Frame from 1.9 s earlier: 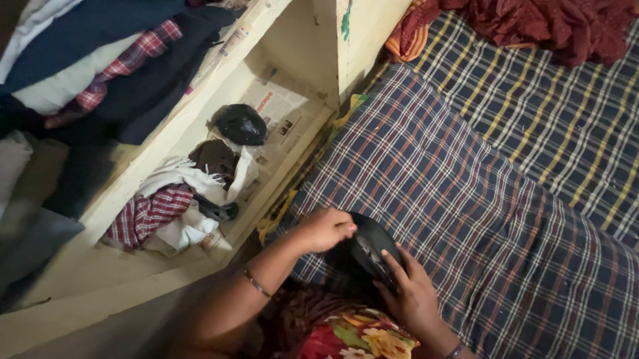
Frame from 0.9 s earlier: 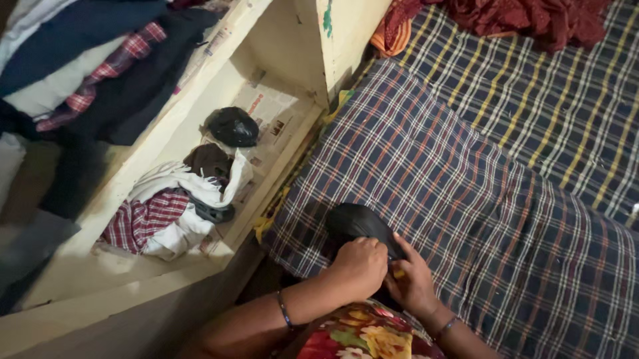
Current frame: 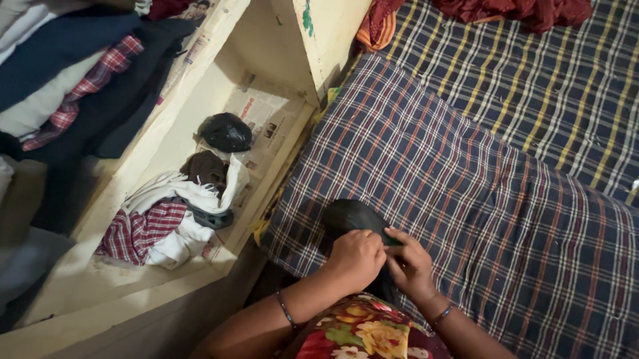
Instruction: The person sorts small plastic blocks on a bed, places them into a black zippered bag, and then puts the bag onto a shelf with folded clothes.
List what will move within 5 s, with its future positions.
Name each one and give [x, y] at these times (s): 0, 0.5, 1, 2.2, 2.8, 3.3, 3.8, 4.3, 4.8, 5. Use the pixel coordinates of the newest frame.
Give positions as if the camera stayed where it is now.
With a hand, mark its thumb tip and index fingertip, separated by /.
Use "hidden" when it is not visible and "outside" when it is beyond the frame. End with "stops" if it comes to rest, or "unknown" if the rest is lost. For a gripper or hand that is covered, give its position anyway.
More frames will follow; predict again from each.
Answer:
black zippered bag: [359, 227] [358, 231] [371, 255] [338, 228] [359, 262] [355, 260] [351, 258] [341, 254] [326, 241] [324, 244]
bunch of small colourful plastic blocks: [405, 267] [405, 267] [405, 267] [405, 267] [405, 267] [417, 266] [425, 265] [366, 260] [331, 273] [328, 277]
left hand: [383, 250]/[376, 250] [388, 266]/[387, 262] [368, 252]/[388, 216] [339, 259]/[333, 247] [314, 266]/[309, 254] [305, 259]/[305, 244] [305, 259]/[304, 244] [329, 275]/[325, 256] [329, 272]/[329, 260] [327, 271]/[320, 260]
right hand: [386, 255]/[389, 248] [385, 260]/[388, 247] [391, 248]/[388, 240] [350, 265]/[344, 259] [391, 222]/[382, 215] [393, 279]/[398, 260] [431, 240]/[415, 247] [357, 265]/[354, 246] [334, 264]/[340, 233] [336, 269]/[341, 240]

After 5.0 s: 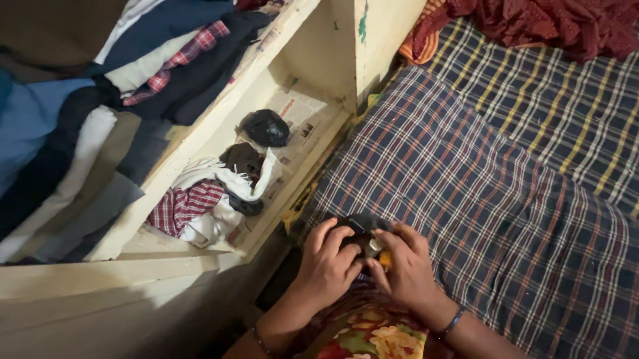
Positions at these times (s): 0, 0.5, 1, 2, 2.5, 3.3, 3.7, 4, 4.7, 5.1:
black zippered bag: [361, 234] [355, 236] [371, 247] [374, 245] [376, 250] [380, 253] [382, 257] [381, 257] [381, 249] [381, 251]
left hand: [361, 260]/[356, 249] [368, 265]/[352, 250] [365, 253]/[348, 242] [371, 253]/[360, 240] [372, 260]/[365, 253] [365, 240]/[369, 227] [371, 245]/[375, 233] [374, 244]/[376, 235] [367, 261]/[369, 253] [369, 253]/[372, 246]
right hand: [370, 259]/[379, 231] [365, 256]/[363, 245] [411, 238]/[389, 227] [384, 251]/[382, 232] [402, 252]/[389, 236] [395, 256]/[391, 232] [399, 269]/[400, 227] [404, 263]/[411, 254] [385, 272]/[396, 245] [382, 272]/[394, 245]

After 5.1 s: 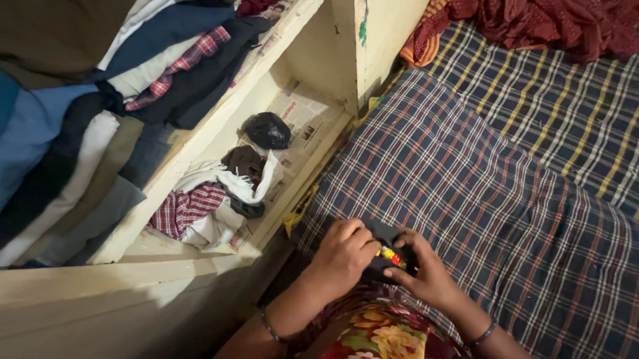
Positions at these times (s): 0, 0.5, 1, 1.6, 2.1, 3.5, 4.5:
black zippered bag: [384, 251] [386, 246] [378, 248] [365, 244] [364, 247] [387, 248] [373, 234]
bunch of small colourful plastic blocks: [389, 255] [387, 254] [375, 248] [361, 242] [369, 247] hidden hidden
left hand: [373, 253]/[376, 246] [376, 243]/[370, 243] [363, 244]/[358, 248] [345, 241]/[340, 229] [347, 240]/[339, 243] [382, 219]/[378, 218] [371, 196]/[365, 198]
right hand: [385, 272]/[396, 245] [380, 276]/[385, 242] [376, 278]/[370, 244] [376, 273]/[368, 236] [370, 275]/[387, 221] [393, 252]/[409, 246] [408, 247]/[403, 250]

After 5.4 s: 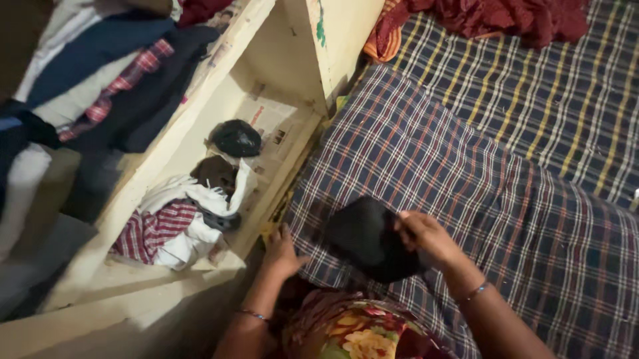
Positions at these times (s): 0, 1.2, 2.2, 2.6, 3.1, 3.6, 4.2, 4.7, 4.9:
black zippered bag: [373, 239] [449, 226] [455, 215] [456, 254] [586, 161] [625, 204] [513, 191] stops
left hand: [309, 258]/[281, 223] [322, 227]/[321, 205] [322, 226]/[321, 200] [320, 238]/[322, 202] [323, 227]/[321, 201] [335, 235]/[320, 199] [324, 227]/[322, 200] [319, 270]/[327, 233] [314, 307]/[323, 269]
right hand: [402, 212]/[396, 229] [437, 269]/[443, 266] [503, 209]/[501, 228] [535, 216]/[523, 240] outside outside [502, 238]/[485, 235] [406, 240]/[402, 245] [378, 228]/[375, 233]

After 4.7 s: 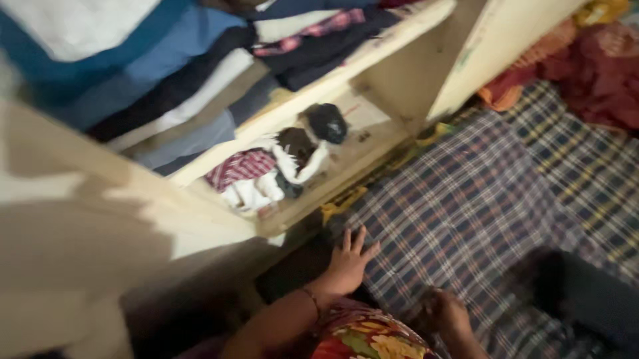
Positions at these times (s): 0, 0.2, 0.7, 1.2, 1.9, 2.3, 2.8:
left hand: [354, 269]/[379, 241] [334, 297]/[356, 270] [317, 277]/[318, 234] [214, 143]/[198, 108] [188, 142]/[193, 103] [197, 149]/[183, 122] [173, 137]/[155, 132]
right hand: [439, 287]/[432, 289] [420, 262]/[414, 265] [378, 225]/[369, 232] [364, 189]/[366, 202] [365, 194]/[361, 204] [361, 190]/[358, 200] [323, 189]/[327, 198]

